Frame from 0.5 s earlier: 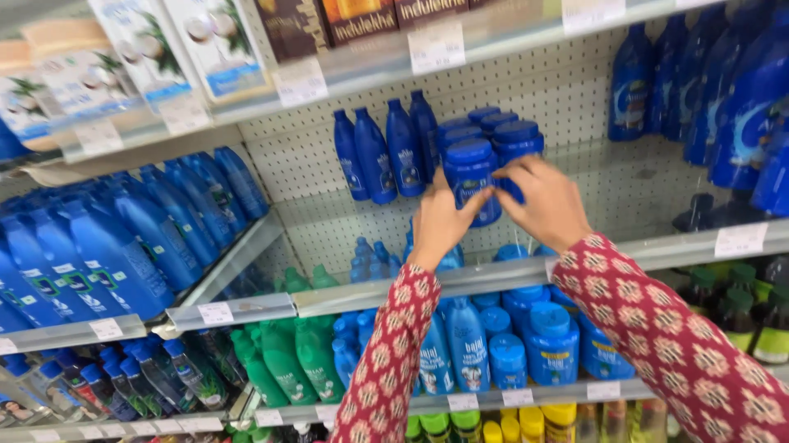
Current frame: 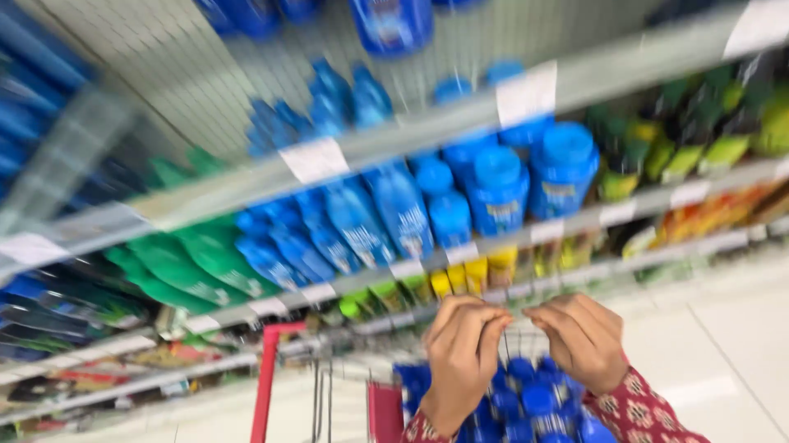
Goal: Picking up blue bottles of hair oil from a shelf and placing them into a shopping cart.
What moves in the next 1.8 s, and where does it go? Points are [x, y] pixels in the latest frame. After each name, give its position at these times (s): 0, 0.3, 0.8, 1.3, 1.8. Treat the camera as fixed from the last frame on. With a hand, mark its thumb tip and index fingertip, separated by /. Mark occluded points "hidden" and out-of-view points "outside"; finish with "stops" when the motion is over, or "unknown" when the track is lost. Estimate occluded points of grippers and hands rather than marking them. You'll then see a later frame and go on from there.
left hand: [504, 315]/[498, 316] [546, 399]/[533, 410] outside outside outside/[532, 432]
right hand: [536, 313]/[535, 309] [580, 421]/[558, 403] outside outside outside

